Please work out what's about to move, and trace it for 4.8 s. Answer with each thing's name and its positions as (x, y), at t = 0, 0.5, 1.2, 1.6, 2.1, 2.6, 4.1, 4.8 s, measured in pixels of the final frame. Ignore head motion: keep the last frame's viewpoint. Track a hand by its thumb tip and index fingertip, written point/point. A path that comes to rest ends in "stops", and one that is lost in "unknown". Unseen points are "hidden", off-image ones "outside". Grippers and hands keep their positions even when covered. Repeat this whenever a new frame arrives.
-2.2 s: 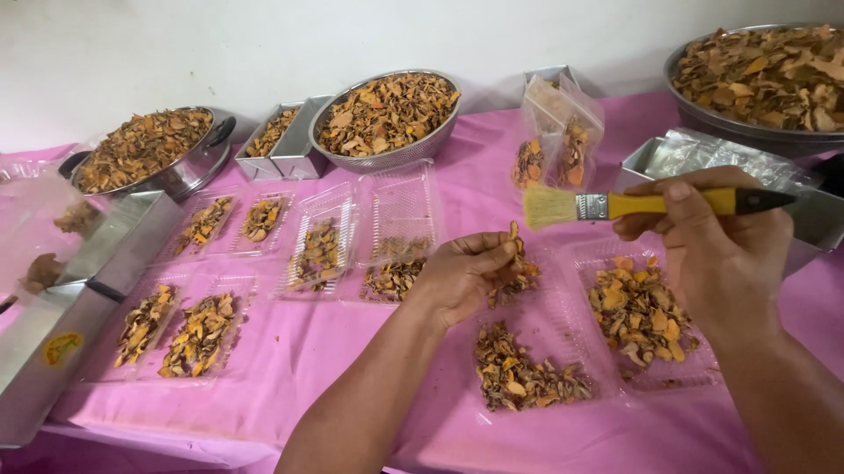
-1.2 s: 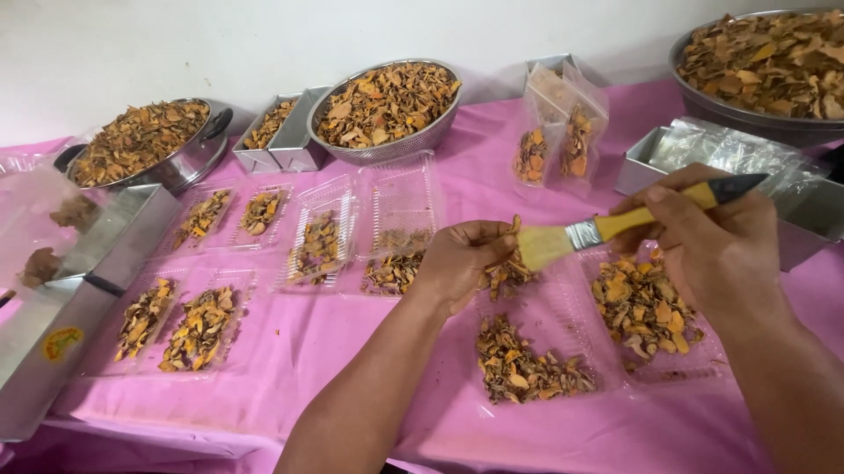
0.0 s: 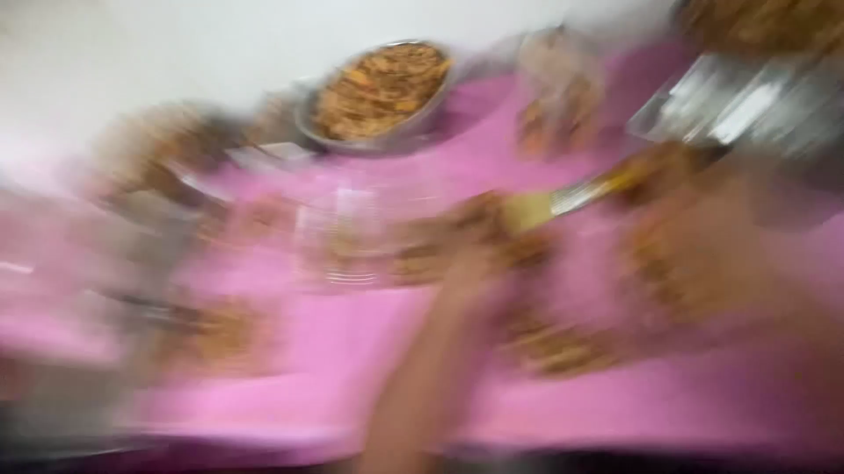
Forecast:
yellow-handled paintbrush: (612, 183) (595, 184) (612, 172) (574, 197) (570, 215) (572, 208) stops
left hand: (507, 198)/(505, 192) (479, 207)/(475, 196) (509, 242)/(510, 250) (495, 262)/(517, 249) (508, 257)/(510, 251) (503, 268)/(528, 273) (526, 327)/(548, 333) (529, 323)/(548, 326)
right hand: (601, 153)/(601, 167) (620, 158)/(613, 167) (629, 153)/(624, 157) (576, 213)/(560, 194) (578, 236)/(553, 216) (572, 222)/(557, 203) stops

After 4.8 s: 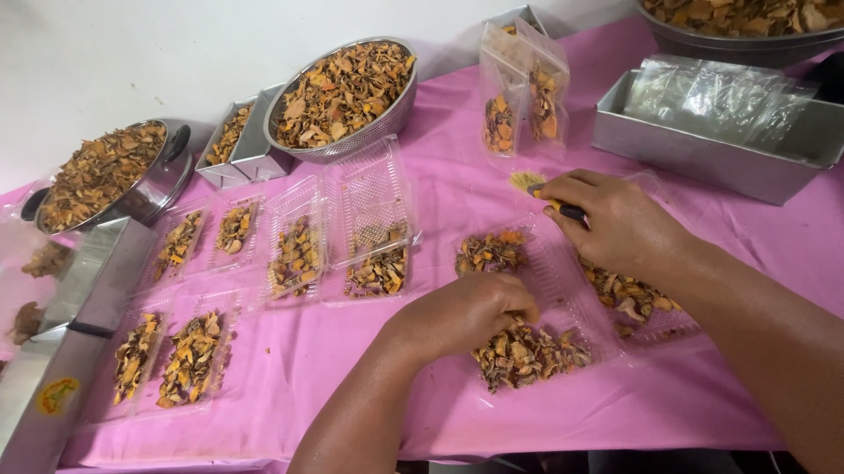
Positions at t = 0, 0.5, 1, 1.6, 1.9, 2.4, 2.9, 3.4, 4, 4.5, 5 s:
yellow-handled paintbrush: (551, 200) (551, 202) (551, 201) (588, 165) (569, 210) (586, 182) (577, 181) (588, 160) (567, 171) (566, 181) (563, 194)
small dried turmeric slice: hidden hidden hidden (489, 235) (482, 230) (480, 222) (481, 215) (482, 215) (486, 225) (481, 218) (470, 211)
left hand: (517, 321)/(536, 323) (517, 319)/(536, 323) (516, 311)/(541, 311) (488, 237)/(491, 209) (482, 232)/(478, 206) (473, 225)/(472, 203) (466, 221)/(467, 199) (463, 216)/(464, 195) (488, 227)/(478, 199) (474, 219)/(471, 197) (463, 214)/(463, 195)
right hand: (550, 211)/(538, 198) (548, 211)/(538, 198) (551, 212)/(540, 199) (612, 148)/(608, 146) (577, 195)/(568, 191) (598, 157)/(592, 162) (593, 155)/(586, 162) (623, 137)/(624, 150) (587, 165)/(577, 159) (581, 174)/(574, 168) (584, 177)/(573, 179)

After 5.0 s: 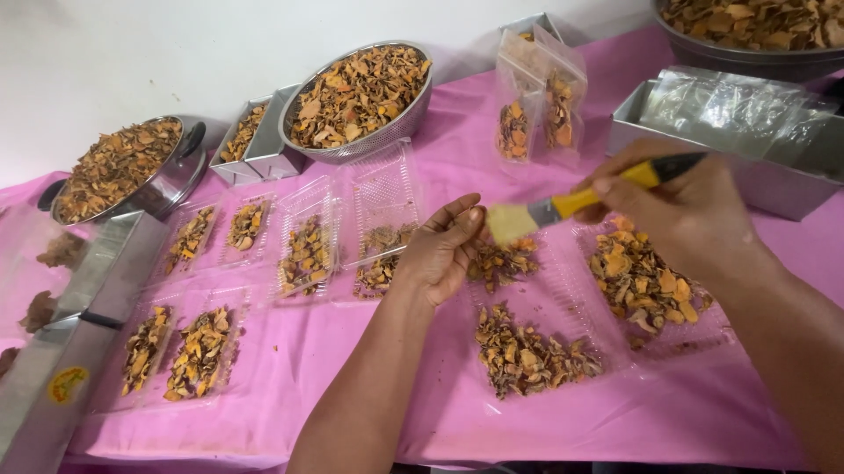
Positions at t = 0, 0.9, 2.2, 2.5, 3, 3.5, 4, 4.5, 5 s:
yellow-handled paintbrush: (578, 201) (594, 186) (582, 191) (569, 234) (539, 250) (539, 250) (539, 251) (532, 253) (543, 255)
left hand: (475, 218)/(476, 200) (517, 249)/(525, 226) (503, 256)/(526, 226) (492, 247)/(521, 223) (506, 242)/(526, 225) (510, 243)/(533, 228) (498, 351)/(527, 330) (514, 369)/(543, 349) (521, 354)/(533, 354)
right hand: (601, 186)/(589, 187) (603, 174)/(600, 179) (584, 202)/(572, 189) (628, 265)/(555, 245) unknown

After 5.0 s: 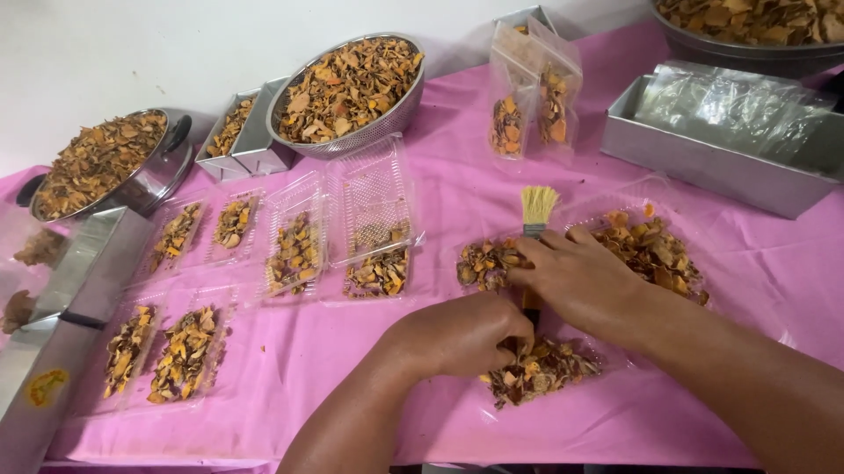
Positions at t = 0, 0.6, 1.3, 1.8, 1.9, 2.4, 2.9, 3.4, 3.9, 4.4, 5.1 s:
yellow-handled paintbrush: (533, 253) (554, 196) (566, 207) (583, 190) (568, 201) (584, 194) (580, 211) (589, 191) (577, 212) (587, 191) (591, 195)
small dried turmeric slice: hidden (502, 302) (485, 230) (492, 228) (489, 225) (492, 227) (497, 237) (496, 225) (495, 239) (495, 230) hidden
left hand: (510, 354)/(522, 354) (500, 310)/(510, 303) (487, 240)/(488, 230) (485, 232)/(488, 221) (485, 233)/(489, 221) (488, 233)/(490, 220) (494, 241)/(496, 228) (494, 239)/(493, 226) (496, 245)/(495, 234) (492, 234)/(495, 222) (502, 248)/(502, 250)
right hand: (536, 274)/(508, 275) (554, 211)/(554, 194) (579, 182)/(574, 188) (597, 171)/(592, 175) (584, 178)/(578, 182) (600, 177)/(590, 182) (589, 183)/(584, 185) (604, 173)/(599, 181) (593, 184)/(585, 193) (598, 167)/(600, 173) (597, 169)/(595, 177)

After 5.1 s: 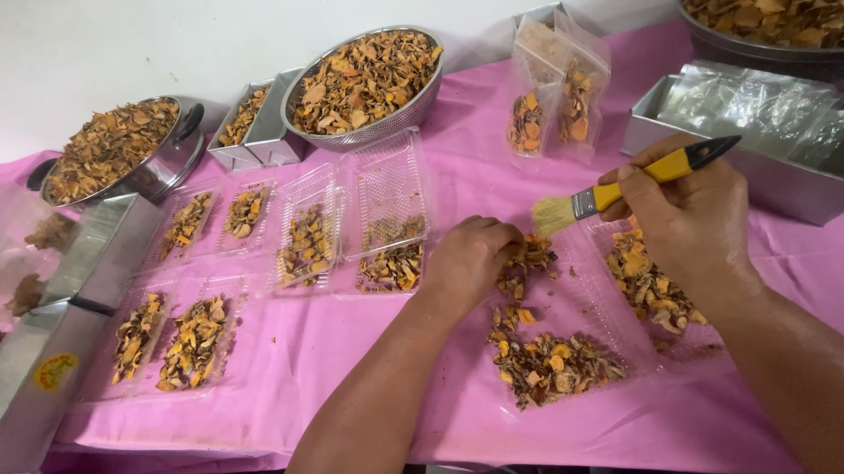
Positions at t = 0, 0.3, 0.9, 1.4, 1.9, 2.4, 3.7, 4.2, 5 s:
yellow-handled paintbrush: (613, 194) (613, 192) (611, 193) (609, 195) (612, 193) (610, 194) (604, 200) (591, 225) (627, 186)
small dried turmeric slice: hidden hidden hidden hidden hidden hidden (508, 241) (500, 218) (513, 232)
left hand: (517, 245)/(516, 247) (510, 245)/(525, 249) (525, 377)/(560, 346) (551, 388)/(564, 384) (542, 346)/(557, 334) (538, 355)/(565, 355) (504, 248)/(508, 218) (492, 230)/(498, 203) (507, 240)/(519, 215)
right hand: (621, 166)/(619, 175) (624, 164)/(624, 173) (620, 166)/(620, 175) (619, 168)/(618, 173) (621, 164)/(625, 172) (618, 170)/(620, 172) (631, 173)/(623, 180) (609, 196)/(595, 196) (640, 155)/(645, 163)

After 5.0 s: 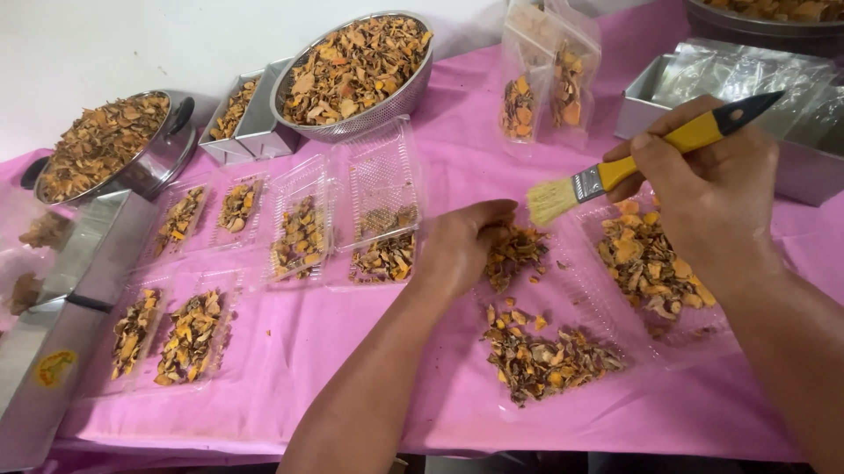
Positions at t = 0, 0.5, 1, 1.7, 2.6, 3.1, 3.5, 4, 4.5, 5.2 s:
yellow-handled paintbrush: (621, 170) (622, 168) (622, 170) (613, 178) (612, 178) (613, 177) (614, 177) (598, 195) (584, 219) (582, 219)
small dried turmeric slice: hidden hidden hidden hidden hidden hidden (523, 331) (507, 246) (504, 249) (502, 238)
left hand: (502, 228)/(514, 203) (506, 240)/(531, 211) (523, 265)/(539, 264) (506, 341)/(540, 368) (502, 354)/(556, 354) (517, 369)/(550, 356) (526, 325)/(544, 330) (505, 255)/(512, 233) (500, 248)/(507, 229) (495, 238)/(501, 219)
right hand: (634, 138)/(640, 146) (636, 138)/(643, 143) (636, 138)/(643, 142) (626, 148)/(628, 154) (624, 148)/(625, 156) (624, 149)/(623, 155) (626, 146)/(628, 153) (615, 165)/(607, 171) (590, 188)/(574, 201) (587, 187)/(577, 196)

